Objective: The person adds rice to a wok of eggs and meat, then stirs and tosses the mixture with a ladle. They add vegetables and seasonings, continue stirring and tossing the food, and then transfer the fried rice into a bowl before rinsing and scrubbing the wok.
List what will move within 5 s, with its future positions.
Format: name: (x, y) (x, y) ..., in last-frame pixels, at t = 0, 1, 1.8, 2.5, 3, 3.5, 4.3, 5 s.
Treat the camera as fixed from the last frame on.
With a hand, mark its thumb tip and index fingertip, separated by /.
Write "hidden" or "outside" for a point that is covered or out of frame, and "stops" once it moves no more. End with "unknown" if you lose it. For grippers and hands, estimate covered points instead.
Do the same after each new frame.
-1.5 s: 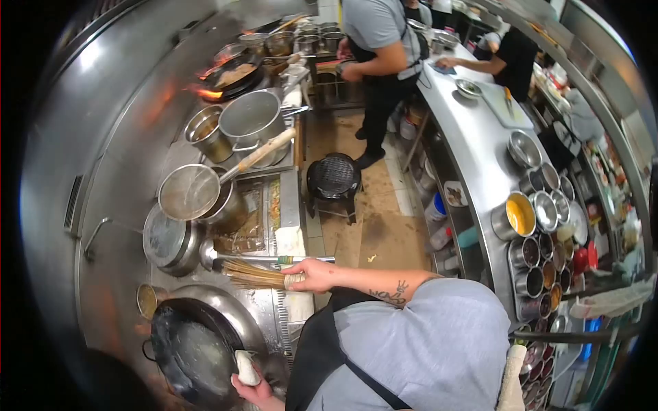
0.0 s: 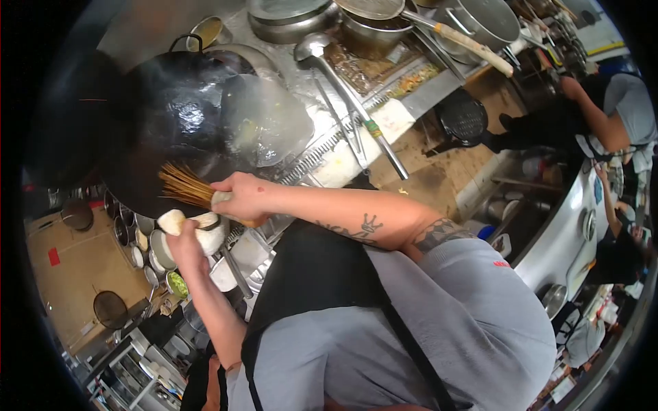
black two-handled wok: (185, 134) (200, 128) (196, 122) stops
bamboo wok brush: (204, 193) (312, 109) (322, 125) stops
stained white folded cloth: (193, 228) (219, 202) (271, 205) (241, 235) (247, 228) (251, 222) (267, 212) (267, 212)
long steel ladle with green band: (352, 103) (352, 103) (334, 49) outside outside outside (264, 6) (148, 83)
left hand: (192, 222)/(187, 216) (214, 195)/(216, 192) (273, 215)/(249, 197) (220, 181)/(215, 176) (220, 196)/(211, 187) (226, 248)/(218, 242) (193, 134)/(195, 131) (91, 80)/(102, 66)
right hand: (218, 209)/(216, 185) (319, 135)/(330, 117) (348, 98)/(356, 84) outside outside (308, 3)/outside (247, 7)/(228, 25) (184, 151)/(184, 147)

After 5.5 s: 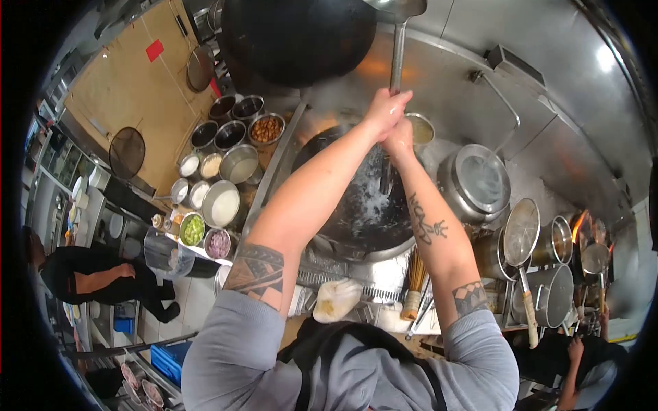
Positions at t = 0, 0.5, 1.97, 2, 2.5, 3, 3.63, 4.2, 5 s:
long steel ladle with green band: (396, 80) (414, 98) (449, 213) (444, 209) (404, 121) (390, 120) (475, 193) (486, 188) (491, 193)
left hand: (410, 93)/(406, 102) (434, 88)/(429, 105) (416, 161)/(418, 168) (417, 155)/(419, 164) (430, 71)/(431, 77) (397, 61)/(392, 76) (321, 169)/(320, 159) (248, 282)/(244, 276) (315, 298)/(310, 283)
right hand: (377, 120)/(380, 125) (409, 159)/(415, 164) (462, 258)/(454, 247) (454, 259)/(447, 247) (379, 142)/(383, 154) (386, 161)/(391, 163) (462, 236)/(467, 234) (482, 190)/(489, 195) (490, 191)/(496, 196)

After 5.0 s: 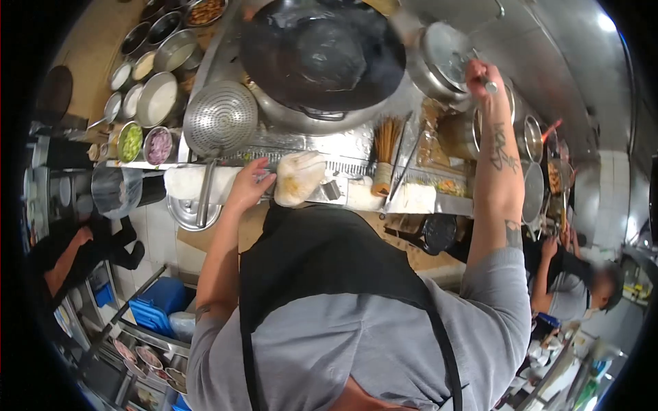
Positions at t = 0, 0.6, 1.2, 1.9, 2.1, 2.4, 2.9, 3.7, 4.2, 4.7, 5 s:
stained white folded cloth: (298, 177) (306, 175) (300, 177) (307, 177) (286, 171) (266, 184) (236, 204) (229, 204) (225, 211) (231, 204) (282, 187)
long steel ladle with green band: (475, 62) (460, 87) (481, 48) (476, 48) (496, 35) (475, 75) (466, 58) (456, 78) (476, 51) (477, 65) (463, 73)
left hand: (274, 177)/(266, 161) (300, 175)/(298, 159) (287, 188)/(278, 167) (303, 178)/(298, 161) (273, 184)/(295, 163) (252, 197)/(261, 178) (220, 220)/(233, 192) (218, 212)/(228, 196) (211, 221)/(220, 205) (218, 213)/(226, 201) (280, 190)/(276, 169)
right hand: (473, 59)/(480, 65) (457, 90)/(462, 92) (483, 59)/(488, 66) (482, 45)/(490, 52) (500, 46)/(504, 50) (465, 109)/(467, 103) (475, 53)/(481, 58) (453, 86)/(452, 90) (488, 54)/(495, 60) (474, 77)/(473, 86) (463, 75)/(469, 80)

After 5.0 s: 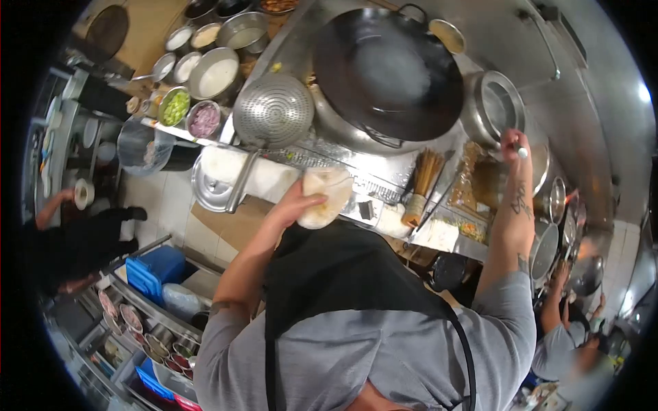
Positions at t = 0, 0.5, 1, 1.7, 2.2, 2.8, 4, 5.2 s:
black two-handled wok: (388, 75) (388, 75) (388, 75) (389, 77) (368, 96) (371, 93) (376, 88) (390, 70)
stained white folded cloth: (324, 195) (338, 188) (305, 185) (375, 140) (331, 163) (307, 167) (306, 148) (345, 193)
long steel ladle with green band: (511, 127) (547, 100) (505, 130) (521, 171) (451, 192) (441, 185) (448, 164) (510, 127)
left hand: (324, 199)/(322, 177) (341, 190)/(342, 176) (299, 188)/(308, 178) (385, 129)/(386, 133) (345, 158)/(346, 156) (332, 167)/(330, 156) (328, 142)/(328, 137) (259, 188)/(246, 170)
right hand: (510, 129)/(515, 135) (546, 104)/(551, 112) (500, 134)/(500, 138) (540, 214)/(526, 193) (443, 253)/(449, 221) (426, 246)/(436, 213) (425, 228)/(438, 207) (504, 131)/(508, 134)

